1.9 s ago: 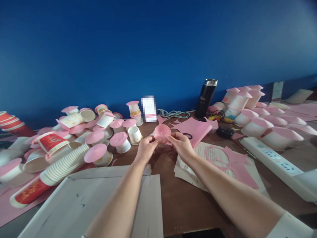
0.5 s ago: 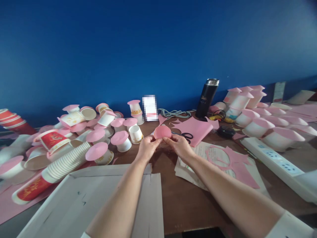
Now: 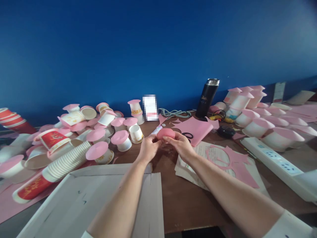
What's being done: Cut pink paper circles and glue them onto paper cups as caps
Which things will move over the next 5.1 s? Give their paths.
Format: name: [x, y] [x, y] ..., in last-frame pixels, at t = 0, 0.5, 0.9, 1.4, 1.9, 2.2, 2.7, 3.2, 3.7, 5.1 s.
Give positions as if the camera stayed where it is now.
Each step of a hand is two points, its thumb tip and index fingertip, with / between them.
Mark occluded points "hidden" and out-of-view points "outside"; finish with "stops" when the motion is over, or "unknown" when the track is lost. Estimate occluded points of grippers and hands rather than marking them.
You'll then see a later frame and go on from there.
pink paper circle: [166, 134] [167, 135] [161, 133] [164, 136] [162, 140] [162, 139] [160, 138] [161, 137] [161, 138] [158, 139]
white paper cup with gold print: [136, 134] [136, 134] [136, 134] [136, 134] [136, 134] [136, 134] [136, 134] [137, 132] [139, 133] [159, 147]
left hand: [165, 139]/[163, 141] [165, 142]/[164, 143] [157, 137]/[157, 136] [151, 134]/[152, 129] [162, 135]/[161, 136] [156, 129]/[160, 135] [158, 134]/[157, 137] [142, 132]/[136, 121] [142, 133]/[134, 122] [151, 140]/[149, 141]

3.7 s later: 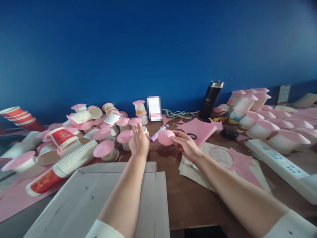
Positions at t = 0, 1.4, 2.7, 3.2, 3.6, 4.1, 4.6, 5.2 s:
pink paper circle: [166, 138] [164, 138] [166, 138] [166, 138] [166, 138] [165, 135] [157, 134] [157, 135]
white paper cup with gold print: [144, 133] [164, 146] stops
white and purple glue stick: [161, 130] [161, 130] [204, 120] [189, 128] [187, 128] [188, 128] [183, 132] [179, 133]
purple glue stick cap: [154, 138] [154, 138] [163, 130] [151, 137] hidden hidden hidden hidden
left hand: [147, 133]/[139, 122] [155, 140]/[154, 141] [166, 134]/[159, 134] [151, 139]/[148, 140] [151, 143]/[159, 125] [155, 138]/[163, 127] [154, 135]/[155, 131] [159, 134]/[160, 133]
right hand: [172, 137]/[170, 133] [171, 135]/[169, 131] [200, 117]/[199, 127] [184, 126]/[181, 124] [183, 127]/[180, 125] [183, 127]/[180, 124] [176, 133]/[173, 129] [171, 137]/[170, 136]

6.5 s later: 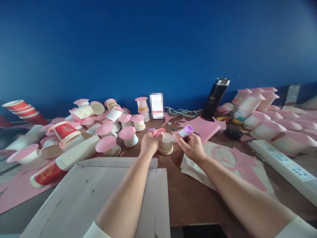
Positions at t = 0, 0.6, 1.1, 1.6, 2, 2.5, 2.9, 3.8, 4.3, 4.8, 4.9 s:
left hand: [160, 133]/[159, 136] [161, 134]/[160, 134] [163, 133]/[163, 134] [167, 134]/[167, 133] [169, 135]/[168, 134] [169, 139]/[168, 132] [166, 138]/[167, 135] [167, 137]/[166, 133] [166, 138]/[166, 133] [165, 136]/[166, 131] [165, 136]/[165, 131]
right hand: [175, 135]/[173, 137] [175, 133]/[174, 134] [178, 129]/[178, 134] [178, 128]/[179, 134] [181, 127]/[183, 135] [178, 128]/[183, 137] [175, 130]/[177, 135] [179, 128]/[180, 134] [178, 128]/[180, 134] [179, 128]/[175, 132] [177, 130]/[174, 133]

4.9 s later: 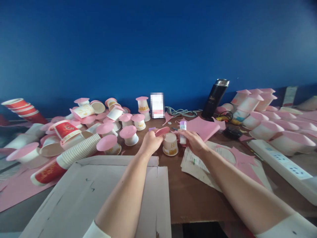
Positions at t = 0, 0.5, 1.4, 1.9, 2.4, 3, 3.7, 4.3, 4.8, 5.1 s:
pink paper circle: [162, 132] [154, 134] [151, 138] stops
left hand: [166, 135]/[166, 130] [153, 134]/[153, 133] [174, 154]/[168, 140] [172, 152]/[167, 130] [170, 149]/[168, 133] [175, 148]/[167, 136] stops
right hand: [178, 129]/[175, 133] [177, 130]/[175, 136] [183, 125]/[179, 130] [179, 130]/[176, 131] [180, 128]/[177, 128] [178, 130]/[177, 130] [177, 130]/[177, 131] [177, 130]/[178, 131] stops

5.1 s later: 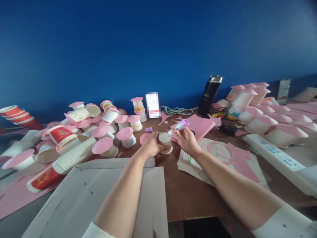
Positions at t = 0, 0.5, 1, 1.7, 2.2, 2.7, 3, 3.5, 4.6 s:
white and purple glue stick: [179, 126] [179, 126] [179, 126] [180, 125] [179, 125] [169, 130] [171, 129] stops
right hand: [174, 128]/[172, 127] [173, 128]/[172, 129] [174, 128]/[172, 129] [175, 126]/[175, 124] [173, 131]/[174, 122] [166, 137]/[165, 129] [168, 134]/[169, 130] stops

